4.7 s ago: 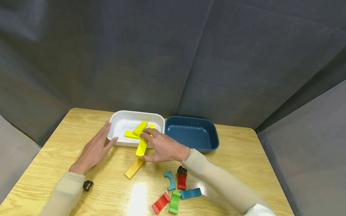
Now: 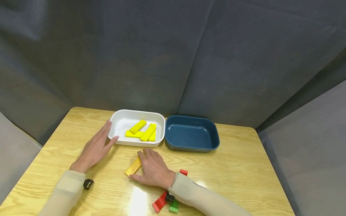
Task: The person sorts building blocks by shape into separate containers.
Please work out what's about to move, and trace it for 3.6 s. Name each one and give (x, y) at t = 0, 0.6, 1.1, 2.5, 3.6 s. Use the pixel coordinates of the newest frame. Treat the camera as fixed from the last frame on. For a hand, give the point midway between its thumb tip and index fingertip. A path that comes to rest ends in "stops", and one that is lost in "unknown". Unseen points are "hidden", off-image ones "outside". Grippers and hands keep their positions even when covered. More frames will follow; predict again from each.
orange rectangular block: (134, 167) (133, 167) (133, 168) (137, 164) (141, 141)
right hand: (140, 164) (139, 165) (139, 166) (142, 163) (145, 141)

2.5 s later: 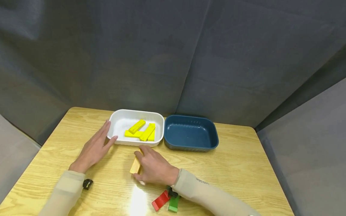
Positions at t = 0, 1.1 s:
orange rectangular block: (136, 164) (140, 141)
right hand: (141, 163) (145, 141)

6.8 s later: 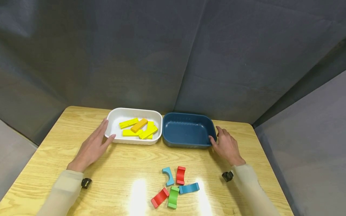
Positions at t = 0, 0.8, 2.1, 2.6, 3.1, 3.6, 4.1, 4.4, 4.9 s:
light blue arch block: (170, 176) (170, 176) (170, 176) (170, 176) (171, 177) (170, 176) (170, 174) (170, 170) (173, 154)

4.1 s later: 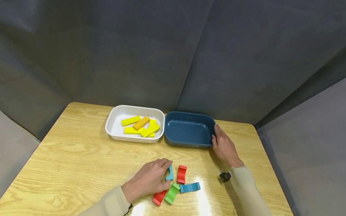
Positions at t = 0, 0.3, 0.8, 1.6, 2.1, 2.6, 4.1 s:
light blue arch block: (171, 173) (171, 169) (175, 153) (179, 130) (179, 128) (179, 129) (175, 133)
left hand: (176, 169) (177, 165) (181, 151) (184, 130) (185, 126) (186, 126) (185, 138)

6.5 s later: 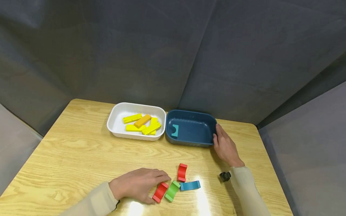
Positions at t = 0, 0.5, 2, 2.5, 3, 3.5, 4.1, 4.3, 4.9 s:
red arch block: (161, 192) (162, 190) (173, 151) (181, 139) (185, 132) stops
left hand: (169, 189) (168, 187) (180, 151) (187, 139) (192, 131) (192, 128) (192, 128) (192, 128) (188, 129)

